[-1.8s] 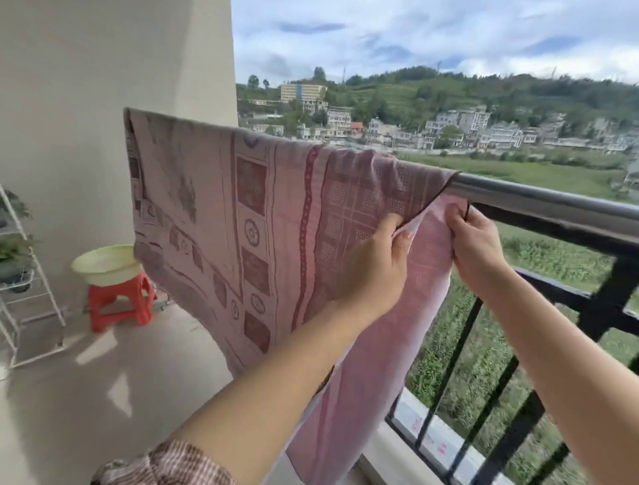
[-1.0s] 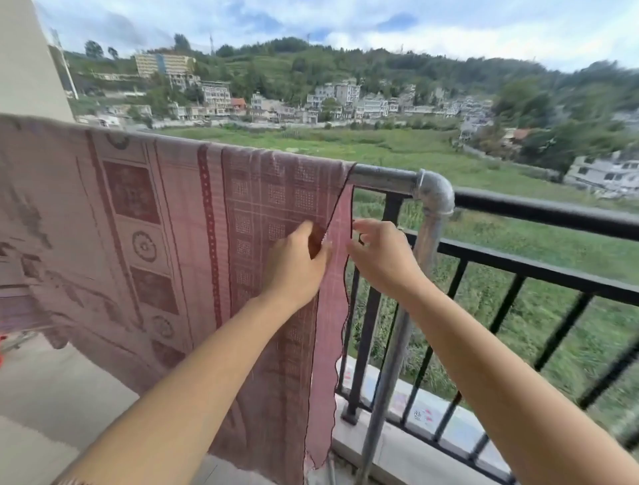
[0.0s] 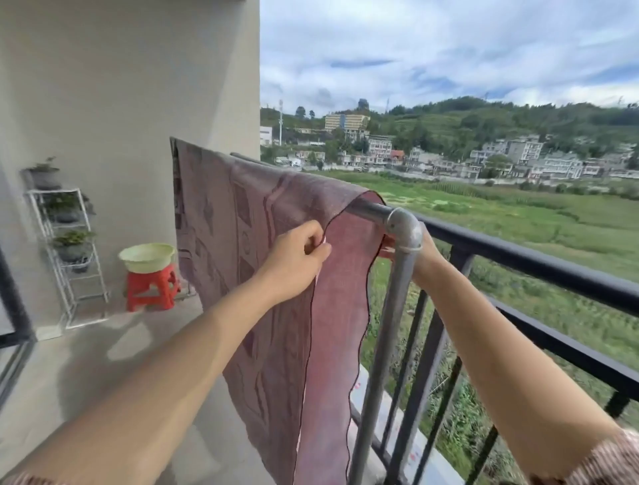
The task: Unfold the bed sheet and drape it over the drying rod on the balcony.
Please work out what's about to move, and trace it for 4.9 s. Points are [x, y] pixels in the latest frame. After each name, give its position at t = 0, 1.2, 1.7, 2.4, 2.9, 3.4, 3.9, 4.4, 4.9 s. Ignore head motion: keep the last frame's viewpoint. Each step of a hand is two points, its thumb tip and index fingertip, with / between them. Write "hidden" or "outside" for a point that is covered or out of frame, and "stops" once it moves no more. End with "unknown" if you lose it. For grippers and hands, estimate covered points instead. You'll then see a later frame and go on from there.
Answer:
pink patterned bed sheet: [275, 300] [287, 290] [326, 259] [326, 259] [326, 259] [326, 259] [190, 165] [183, 164] [177, 163]
left hand: [328, 242]/[315, 252] [369, 342]/[364, 330] [183, 249]/[192, 232] [155, 199]/[159, 187] [149, 176]/[151, 171] [149, 155]/[151, 154] [173, 143]/[173, 148] [173, 130]/[174, 136] [174, 144]/[173, 145]
right hand: [378, 234]/[369, 236] [425, 203]/[419, 182] [212, 228]/[220, 224] [183, 196]/[191, 193] [167, 176]/[172, 171] [164, 145]/[168, 139] [174, 134]/[181, 135] [175, 140]/[183, 143] [182, 137]/[187, 142]

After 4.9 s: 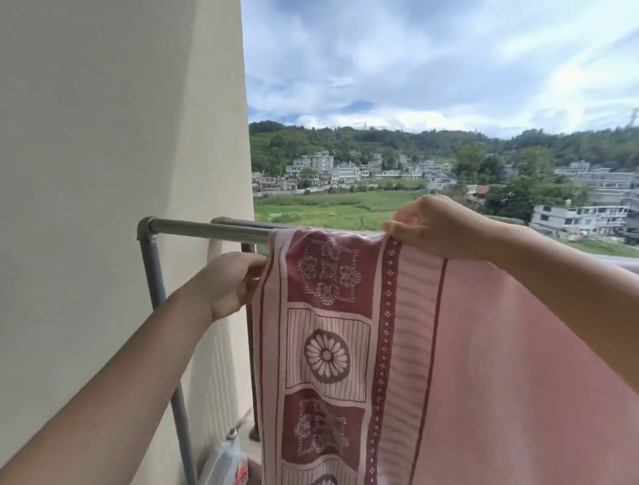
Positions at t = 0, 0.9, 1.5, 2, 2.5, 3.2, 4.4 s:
pink patterned bed sheet: [439, 360] [450, 363] [447, 369] [447, 385] [419, 374] [355, 348] [297, 323]
left hand: [272, 255]/[286, 265] [355, 275]/[375, 294] [300, 217]/[314, 232] [293, 261]/[308, 268] [174, 200]/[178, 215] [246, 273]/[264, 287] [183, 239]/[179, 245]
right hand: [381, 226]/[395, 243] [383, 197]/[380, 199] [390, 214]/[389, 230] [376, 229]/[378, 240] [389, 222]/[401, 242] [251, 220]/[228, 220] [210, 207]/[187, 215]

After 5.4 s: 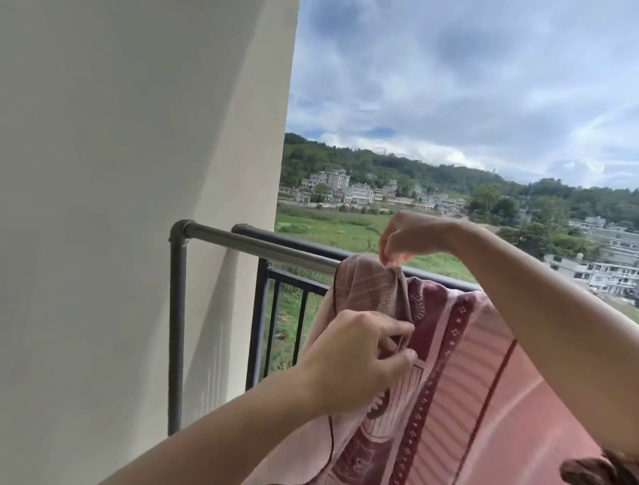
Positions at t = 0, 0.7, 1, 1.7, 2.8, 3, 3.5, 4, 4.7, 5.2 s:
pink patterned bed sheet: [439, 385] [425, 379] [363, 355] [257, 330] [279, 407] [290, 399] [312, 392] [302, 374] outside outside
left hand: [414, 348]/[416, 323] [314, 240]/[324, 247] [269, 206]/[274, 216] [154, 219]/[165, 230] [123, 271]/[118, 297] [145, 276]/[150, 280] [137, 232]/[143, 233] [157, 214]/[160, 223] [334, 236]/[341, 230] outside
right hand: [388, 256]/[384, 266] [342, 243]/[325, 252] [299, 231]/[309, 231] [176, 209]/[184, 212] [227, 265]/[230, 273] [234, 259]/[238, 251] [265, 245]/[272, 247] [277, 244]/[283, 253] [395, 279]/[408, 282] outside

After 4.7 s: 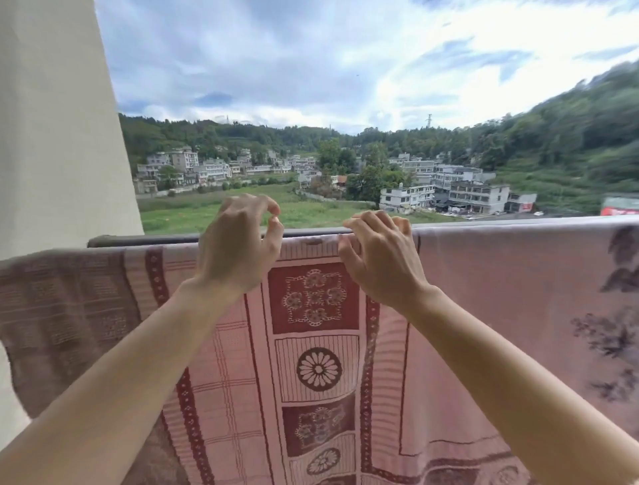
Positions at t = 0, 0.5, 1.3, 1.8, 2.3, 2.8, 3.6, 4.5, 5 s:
pink patterned bed sheet: [334, 355] [334, 355] [334, 355] [334, 355] [334, 355] outside outside outside outside
left hand: [275, 214]/[276, 206] [630, 291]/[609, 265] outside outside outside outside outside outside outside
right hand: [342, 236]/[347, 236] outside outside outside outside outside outside outside outside

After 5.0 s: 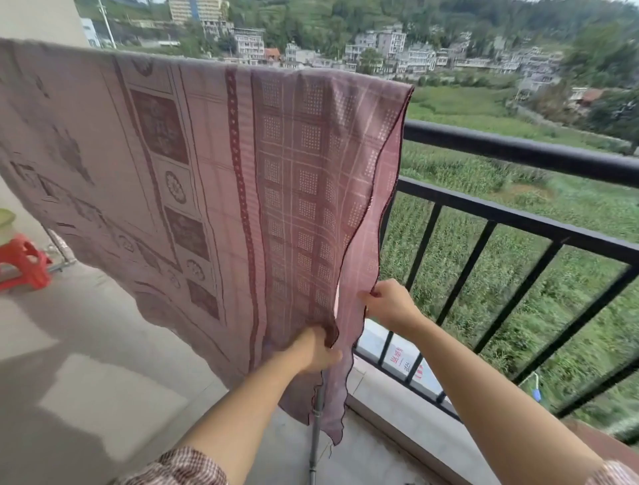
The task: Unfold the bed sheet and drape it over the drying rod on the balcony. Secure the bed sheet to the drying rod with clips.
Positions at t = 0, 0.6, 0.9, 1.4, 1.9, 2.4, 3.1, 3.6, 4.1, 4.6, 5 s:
pink patterned bed sheet: [220, 210] [232, 205] [249, 206] [309, 409] [309, 409] [309, 409] [309, 409] [309, 409] [309, 409] [263, 237] [267, 241]
gray plastic clip: outside outside outside outside outside outside outside [539, 483] [408, 302] [395, 273] [383, 253]
left hand: [338, 351]/[329, 354] [313, 376]/[305, 377] [331, 374]/[321, 380] [382, 410]/[378, 413] outside outside outside [468, 441]/[502, 422] [352, 295]/[354, 252] [363, 205]/[365, 213] [365, 211]/[360, 213]
right hand: [361, 292]/[372, 311] [360, 306]/[364, 325] [353, 313]/[357, 329] [415, 399]/[413, 395] outside outside outside outside [397, 312]/[409, 315] [386, 286]/[401, 280] [379, 266]/[396, 271]

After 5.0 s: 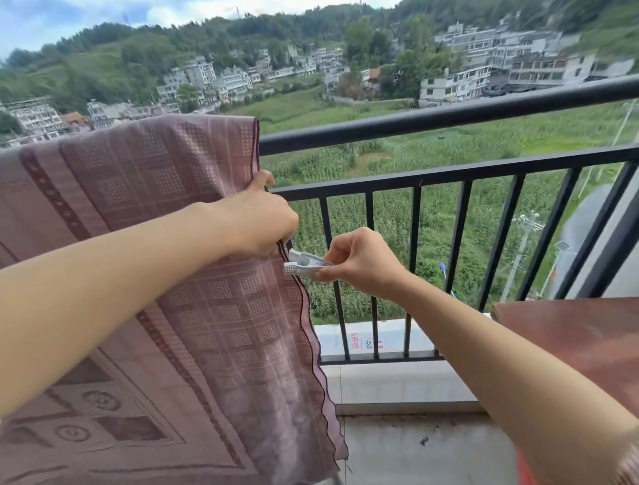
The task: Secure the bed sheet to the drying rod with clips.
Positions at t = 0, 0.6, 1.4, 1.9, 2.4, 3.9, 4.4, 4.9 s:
pink patterned bed sheet: [180, 315] [182, 317] [351, 455] [351, 455] [351, 455] [351, 455] [193, 315] [190, 327]
gray plastic clip: [307, 264] [297, 266] [290, 266] stops
gray plastic clip: hidden hidden hidden hidden outside [375, 399] [356, 396] [336, 392]
left hand: [270, 236]/[267, 240] [279, 244]/[275, 243] [497, 354]/[501, 343] outside outside [329, 382]/[332, 365] [319, 367]/[320, 373] [316, 369]/[318, 373]
right hand: [310, 278]/[326, 274] [300, 277]/[307, 267] [551, 385]/[546, 384] outside outside [370, 394]/[389, 416] [359, 402]/[366, 404] [339, 397]/[351, 398]

